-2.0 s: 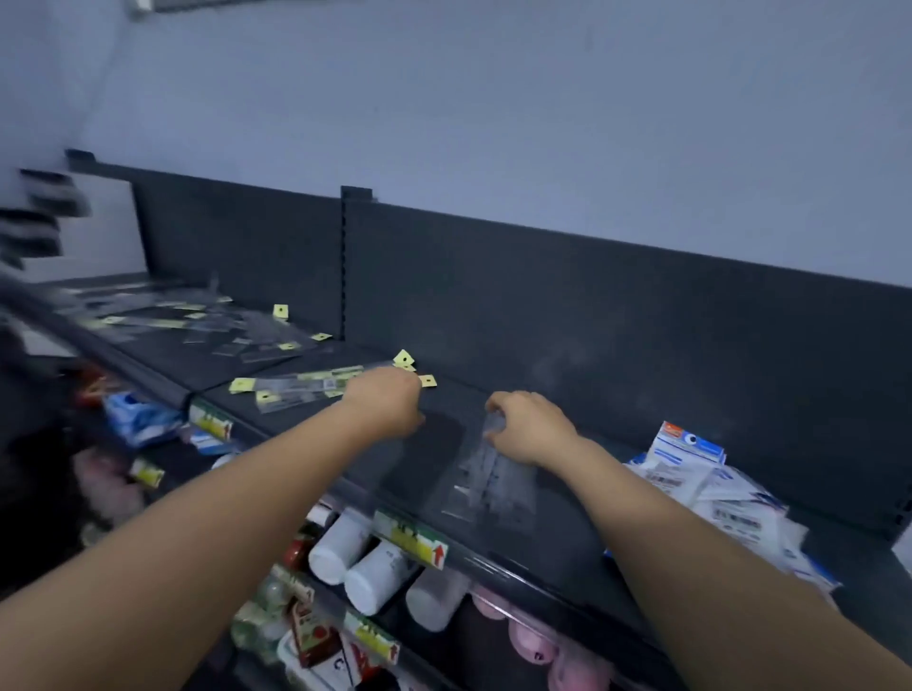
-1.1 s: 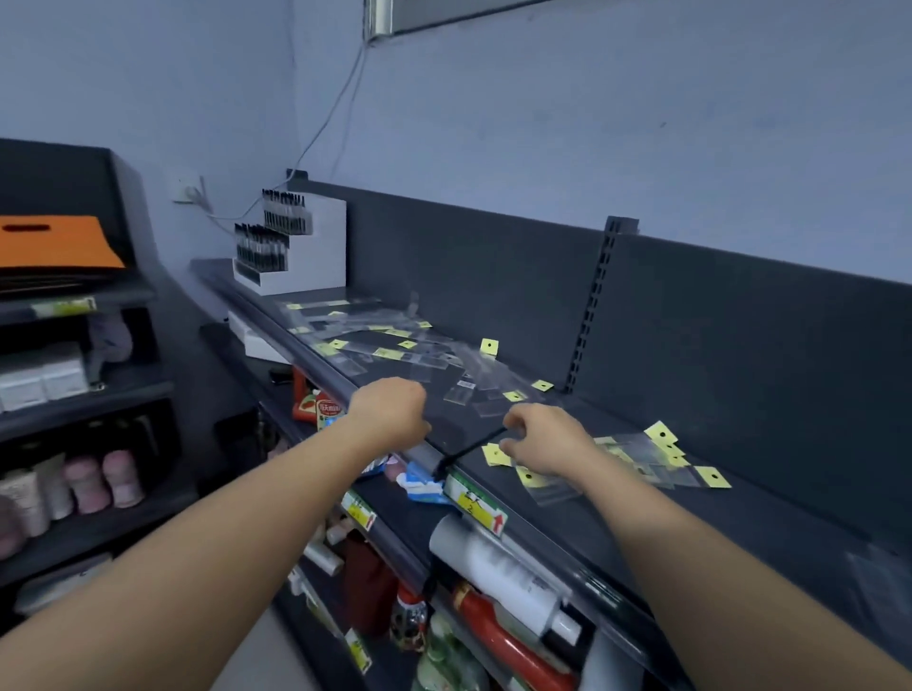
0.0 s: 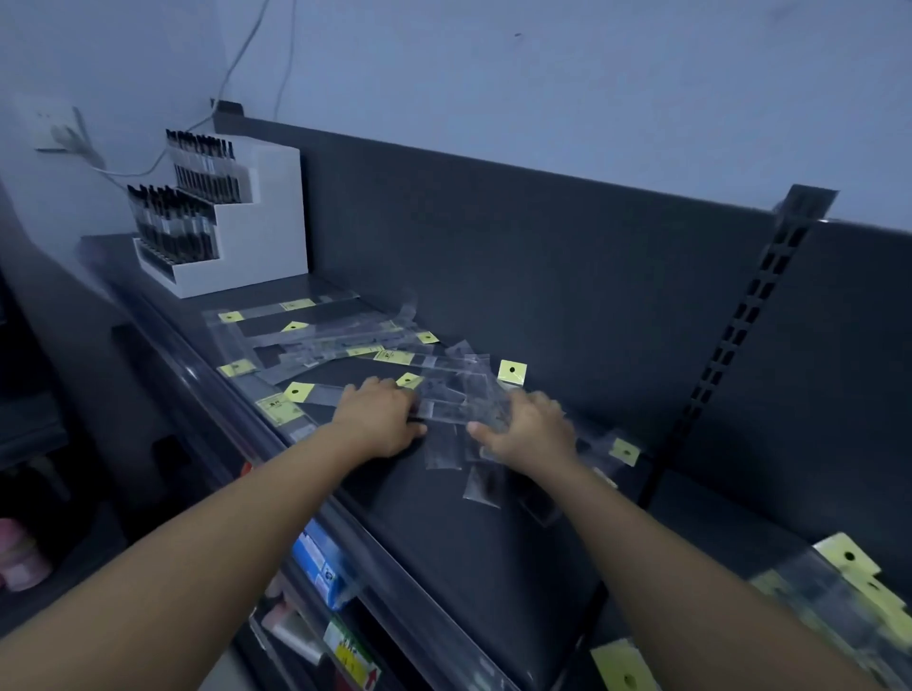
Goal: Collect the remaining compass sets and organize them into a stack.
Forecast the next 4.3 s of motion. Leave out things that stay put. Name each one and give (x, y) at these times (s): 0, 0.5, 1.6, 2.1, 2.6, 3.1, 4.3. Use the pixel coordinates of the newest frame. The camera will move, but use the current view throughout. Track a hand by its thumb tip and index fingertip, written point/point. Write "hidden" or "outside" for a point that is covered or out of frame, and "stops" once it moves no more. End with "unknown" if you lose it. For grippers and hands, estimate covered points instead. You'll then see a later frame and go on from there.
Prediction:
bundle of clear packaged rulers: (467, 399) (473, 387) (491, 400) (474, 404) (460, 411) (447, 403) (367, 345)
left hand: (427, 422)/(412, 403) (416, 404)/(415, 383) (436, 418)/(443, 388) (444, 395)/(452, 400) (450, 400)/(457, 389) (434, 393)/(442, 380) (358, 340)/(364, 333)
right hand: (469, 422)/(507, 397) (495, 408)/(495, 408) (499, 415)/(498, 408) (469, 424)/(478, 417) (537, 452)/(563, 430) (494, 454)/(510, 423) (468, 426)/(488, 408)

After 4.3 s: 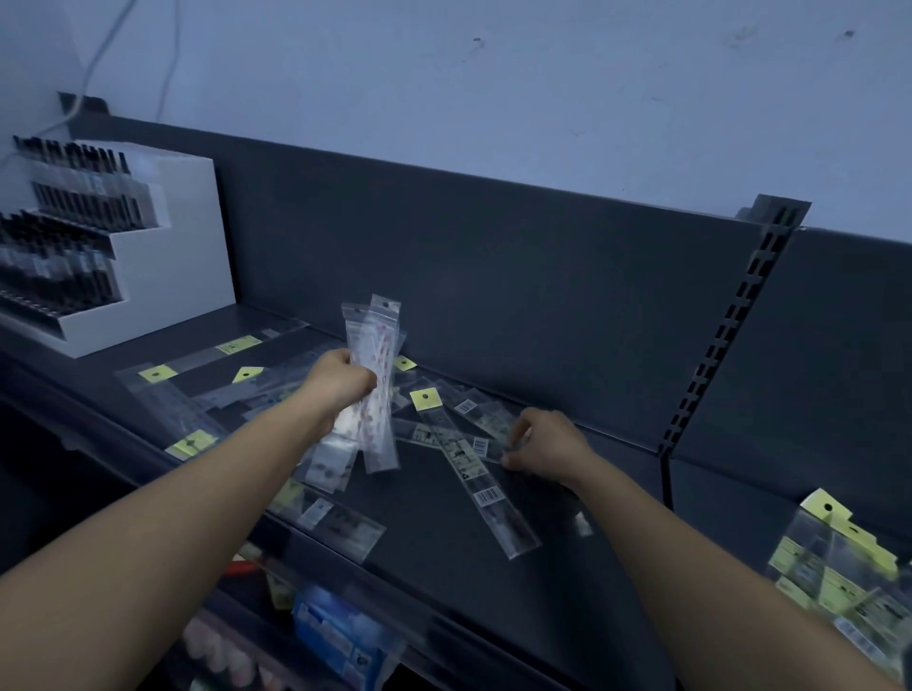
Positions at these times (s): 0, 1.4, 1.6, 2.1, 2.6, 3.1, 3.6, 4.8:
bundle of clear packaged rulers: (369, 388) (436, 446) (429, 451) (464, 406) (411, 369) (398, 371) (375, 351) (400, 312)
bunch of yellow-tagged ruler packets: (278, 389) (278, 389) (278, 389) (278, 389) (340, 397) (310, 384) stops
left hand: (367, 386)/(374, 378) (327, 530)/(338, 489) (333, 513)/(337, 486) (399, 461)/(386, 449) (314, 367)/(310, 363) (309, 376)/(305, 367) (358, 379)/(364, 364) (356, 334)/(335, 341)
right hand: (499, 461)/(515, 438) (439, 428)/(431, 412) (431, 433)/(422, 417) (465, 394)/(465, 374) (411, 360)/(410, 349) (396, 366)/(399, 364) (375, 346)/(382, 323) (395, 320)/(396, 310)

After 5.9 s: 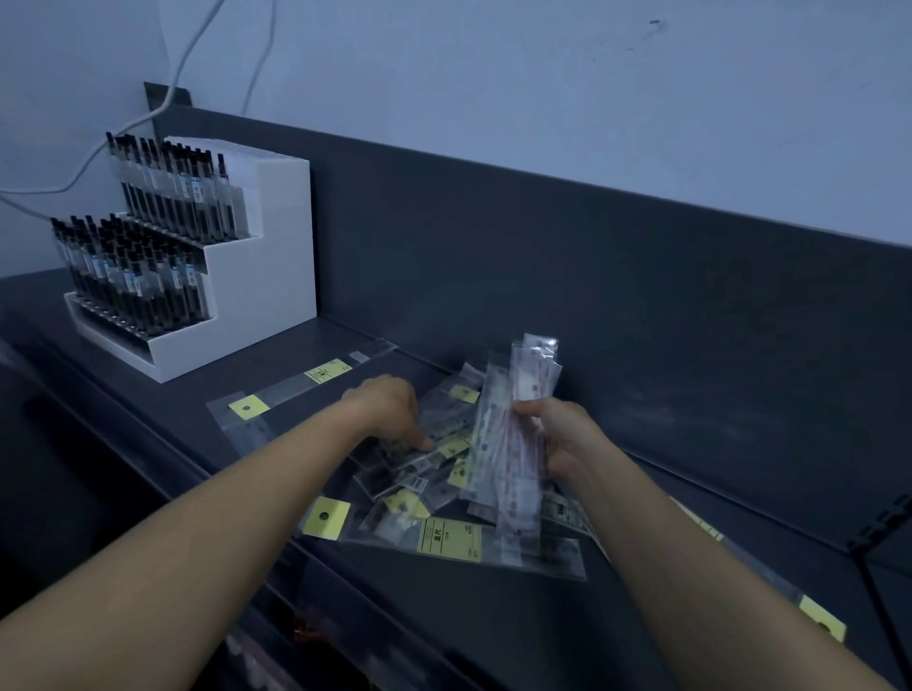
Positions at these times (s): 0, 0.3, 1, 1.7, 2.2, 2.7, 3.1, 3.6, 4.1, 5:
bundle of clear packaged rulers: (516, 435) (523, 438) (524, 427) (513, 416) (555, 459) (559, 471) (560, 473) (577, 486) (618, 505) (727, 558)
bunch of yellow-tagged ruler packets: (435, 467) (435, 467) (435, 467) (435, 467) (461, 469) (450, 449) (430, 425) (457, 441) (429, 429) (501, 449)
left hand: (433, 449)/(411, 422) (434, 445)/(411, 423) (428, 385)/(436, 382) (484, 443)/(475, 411) (453, 427)/(450, 415) (468, 450)/(425, 400) (395, 394)/(399, 400) (458, 445)/(470, 415) (513, 491)/(512, 452) (611, 505)/(587, 467)
right hand: (509, 411)/(508, 414) (515, 417)/(514, 416) (515, 406)/(514, 404) (548, 374)/(517, 377) (548, 431)/(557, 431) (553, 445)/(561, 443) (557, 448)/(563, 442) (566, 456)/(565, 452) (619, 474)/(609, 468) (719, 522)/(706, 515)

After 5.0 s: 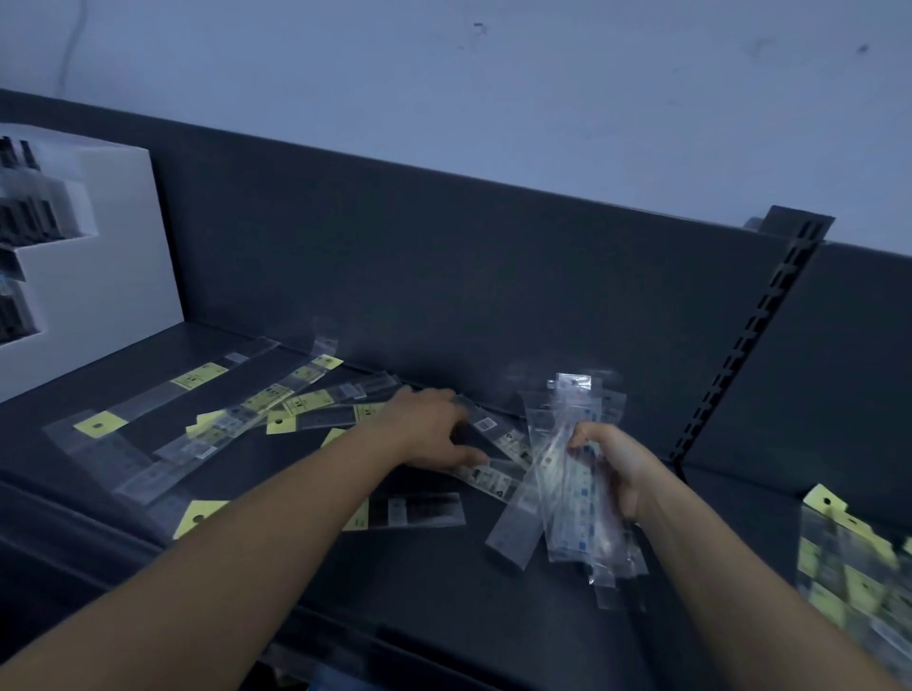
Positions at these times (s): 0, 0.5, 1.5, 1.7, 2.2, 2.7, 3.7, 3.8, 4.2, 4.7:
bundle of clear packaged rulers: (576, 482) (613, 487) (600, 477) (581, 466) (533, 455) (480, 452) (405, 440) (409, 439) (429, 416) (468, 412)
bunch of yellow-tagged ruler packets: (373, 420) (472, 478) (487, 423) (454, 412) (416, 459) (322, 410) (234, 407) (235, 409) (252, 341) (316, 378)
left hand: (485, 458)/(468, 430) (498, 436)/(500, 436) (473, 426)/(459, 406) (455, 410)/(439, 397) (412, 489)/(394, 454) (314, 432)/(314, 415) (255, 451)/(220, 399) (253, 446)/(223, 418) (270, 390)/(258, 373) (322, 412)/(326, 383)
right hand: (568, 454)/(560, 451) (603, 457)/(595, 455) (592, 446)/(582, 448) (574, 437)/(565, 439) (524, 426)/(511, 427) (472, 423)/(468, 427) (387, 418)/(386, 421) (394, 415)/(393, 419) (415, 387)/(419, 391) (457, 382)/(453, 385)

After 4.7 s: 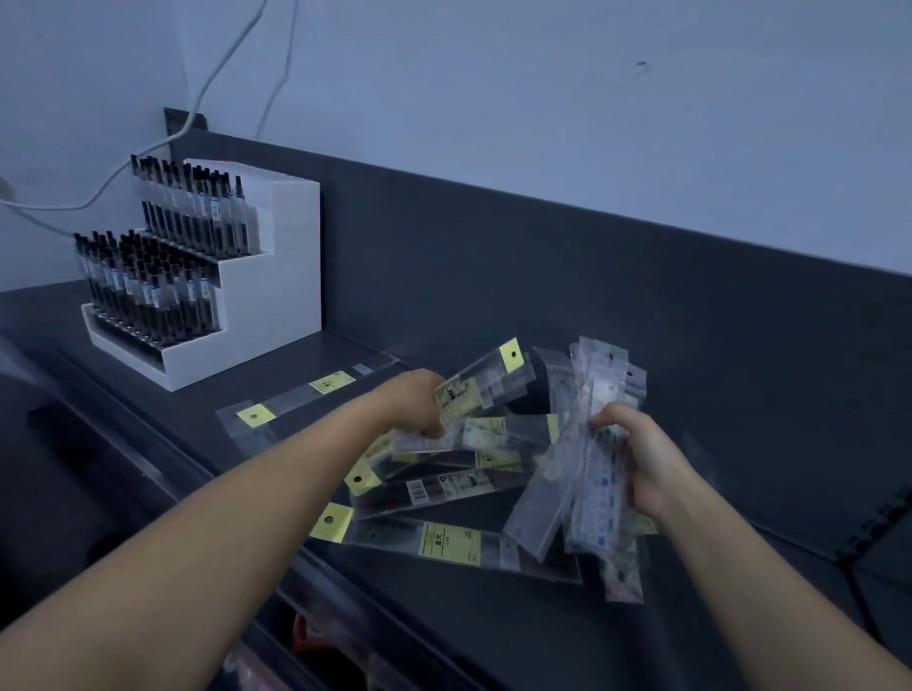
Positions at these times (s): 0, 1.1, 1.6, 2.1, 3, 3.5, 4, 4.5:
bundle of clear packaged rulers: (593, 460) (623, 495) (591, 492) (600, 495) (593, 485) (580, 479) (559, 461) (459, 461)
bunch of yellow-tagged ruler packets: (459, 406) (477, 463) (463, 447) (465, 360) (443, 326) (444, 344) (427, 431) (364, 451)
single clear packaged ruler: (249, 437) (249, 437) (249, 437) (249, 437) (249, 437) (249, 437) (249, 437) (299, 503)
left hand: (440, 433)/(444, 405) (548, 447)/(545, 452) (450, 471)/(422, 435) (419, 388)/(416, 381) (424, 366)/(422, 364) (424, 382)/(422, 372) (434, 416)/(433, 395) (288, 506)/(307, 470)
right hand: (584, 426)/(578, 428) (619, 460)/(608, 456) (577, 448)/(573, 444) (586, 448)/(578, 448) (577, 439)/(571, 440) (566, 438)/(558, 442) (545, 422)/(543, 424) (445, 421)/(442, 422)

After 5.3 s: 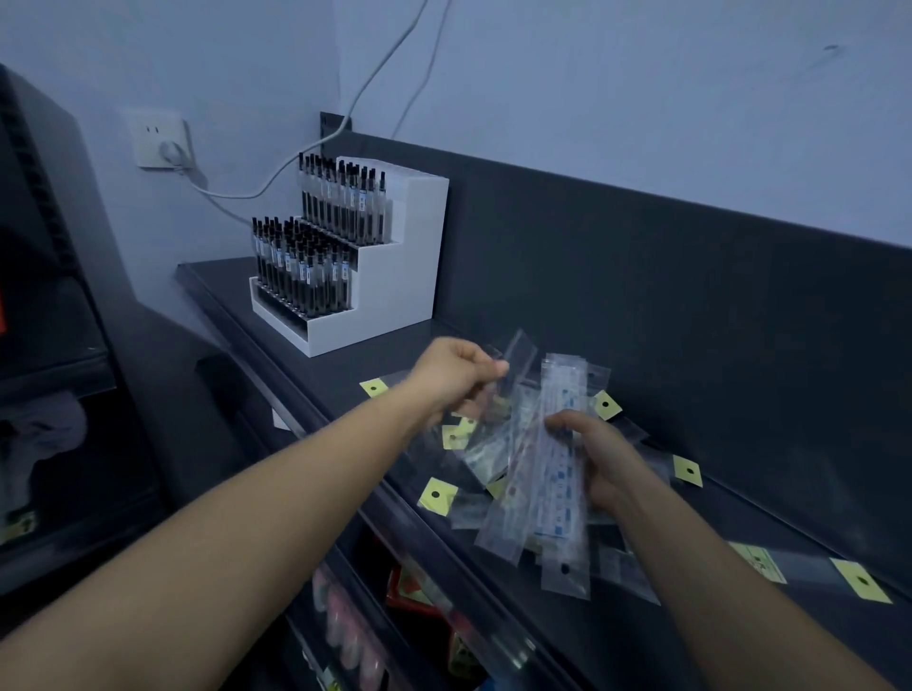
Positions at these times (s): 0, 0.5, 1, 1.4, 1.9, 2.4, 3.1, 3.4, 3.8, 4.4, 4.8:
bundle of clear packaged rulers: (550, 463) (566, 457) (571, 454) (618, 482) (639, 499) (696, 535) (818, 654) outside (832, 686) (854, 689) outside
bunch of yellow-tagged ruler packets: (482, 449) (482, 449) (482, 449) (482, 449) (524, 431) (559, 461) (727, 567) (729, 643) (750, 599) (754, 589) (706, 559)
single clear packaged ruler: (502, 378) (532, 360) (545, 398) hidden hidden hidden hidden hidden hidden hidden hidden
left hand: (505, 371)/(494, 377) (521, 340)/(515, 357) (543, 385)/(537, 399) (484, 401)/(467, 392) (537, 439)/(523, 398) (571, 488)/(550, 453) (620, 483)/(604, 452) (613, 575)/(586, 474) (612, 550)/(595, 504) (641, 540)/(643, 482) (770, 608)/(754, 567)
right hand: (539, 426)/(539, 424) (558, 410)/(561, 416) (553, 405)/(555, 409) (596, 433)/(606, 439) (620, 446)/(625, 447) (677, 476)/(679, 478) (802, 583)/(803, 577) (818, 614)/(820, 610) (810, 609)/(807, 600) (851, 618)/(850, 609) (889, 633)/(890, 624)

